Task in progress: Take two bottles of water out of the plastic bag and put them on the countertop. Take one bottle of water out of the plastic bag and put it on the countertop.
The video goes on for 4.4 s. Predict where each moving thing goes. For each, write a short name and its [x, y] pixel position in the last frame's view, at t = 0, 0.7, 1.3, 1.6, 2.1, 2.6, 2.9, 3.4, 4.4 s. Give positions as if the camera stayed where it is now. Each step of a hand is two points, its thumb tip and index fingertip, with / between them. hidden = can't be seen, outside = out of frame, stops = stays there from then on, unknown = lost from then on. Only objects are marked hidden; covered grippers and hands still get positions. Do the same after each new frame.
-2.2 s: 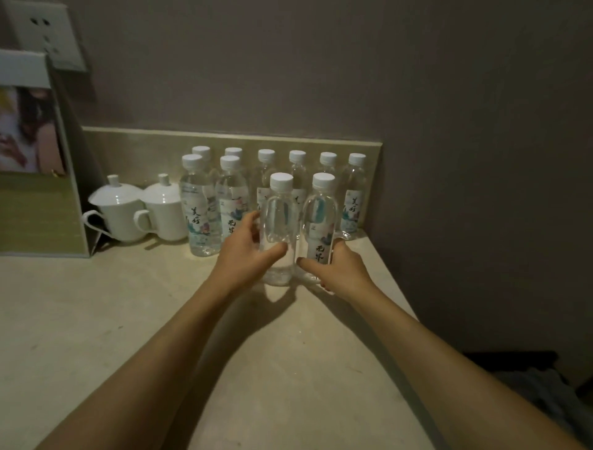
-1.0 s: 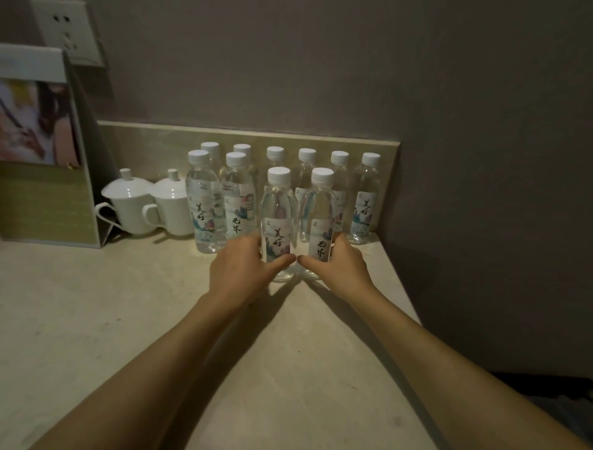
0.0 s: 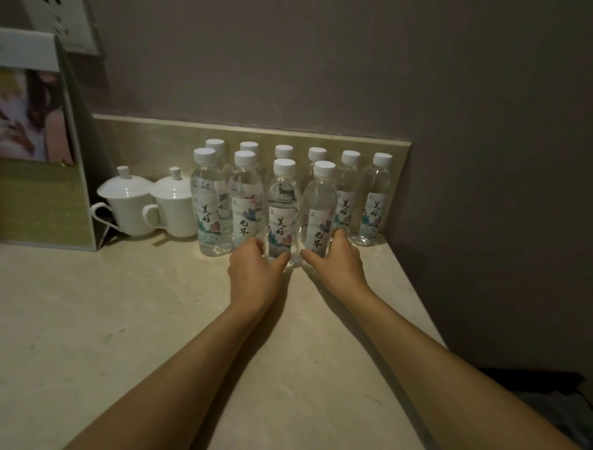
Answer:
left hand: [289, 249]/[271, 245] [287, 242]/[275, 243] [288, 242]/[270, 242] [287, 240]/[270, 243] [288, 240]/[270, 240] [287, 240]/[272, 240] [285, 240]/[272, 240] [295, 234]/[292, 246] outside
right hand: [300, 247]/[325, 236] [302, 241]/[323, 232] [303, 241]/[325, 231] [302, 240]/[325, 230] [302, 240]/[324, 232] [302, 240]/[323, 231] [301, 241]/[324, 232] [311, 233]/[329, 226] outside

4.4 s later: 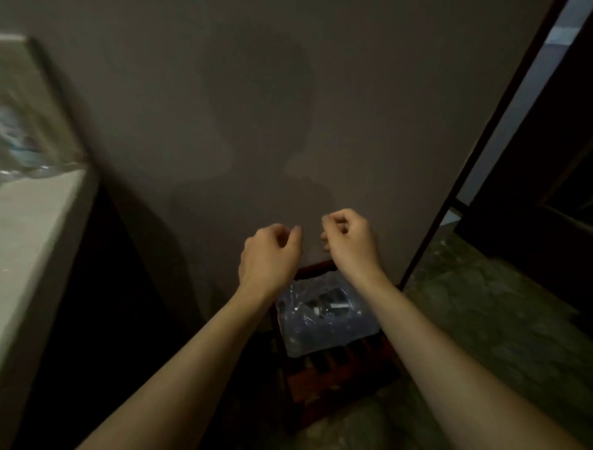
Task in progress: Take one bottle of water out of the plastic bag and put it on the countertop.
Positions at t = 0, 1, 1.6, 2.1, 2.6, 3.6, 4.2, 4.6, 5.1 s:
clear water bottle with white cap: hidden hidden hidden hidden hidden [317, 230] [234, 212] [52, 176] outside
left hand: [300, 222]/[305, 242] [330, 305]/[330, 311] [325, 319]/[322, 320] unknown
right hand: [324, 214]/[321, 223] [339, 300]/[331, 300] [333, 300]/[328, 300] [335, 299]/[331, 299] [338, 297]/[331, 299] [311, 234]/[317, 222] [207, 216]/[234, 203] [15, 139]/[78, 163] outside

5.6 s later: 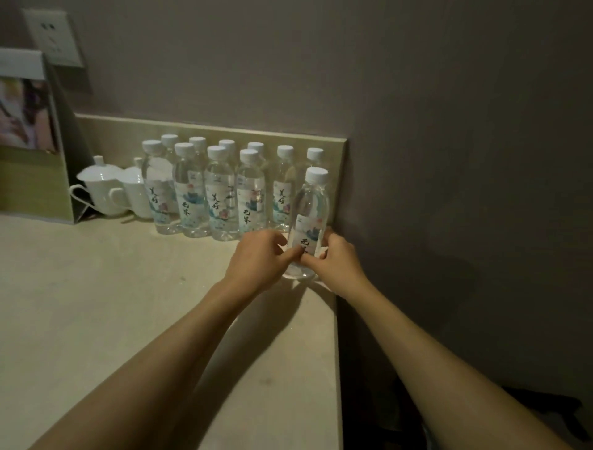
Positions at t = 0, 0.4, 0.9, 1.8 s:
clear water bottle with white cap: [308, 225] [286, 206] [283, 201] [283, 201]
left hand: [304, 242]/[292, 251] [279, 224]/[274, 235] [273, 217]/[268, 229] [271, 217]/[267, 233]
right hand: [292, 255]/[307, 238] [273, 234]/[287, 223] [270, 229]/[288, 222] [271, 225]/[294, 220]

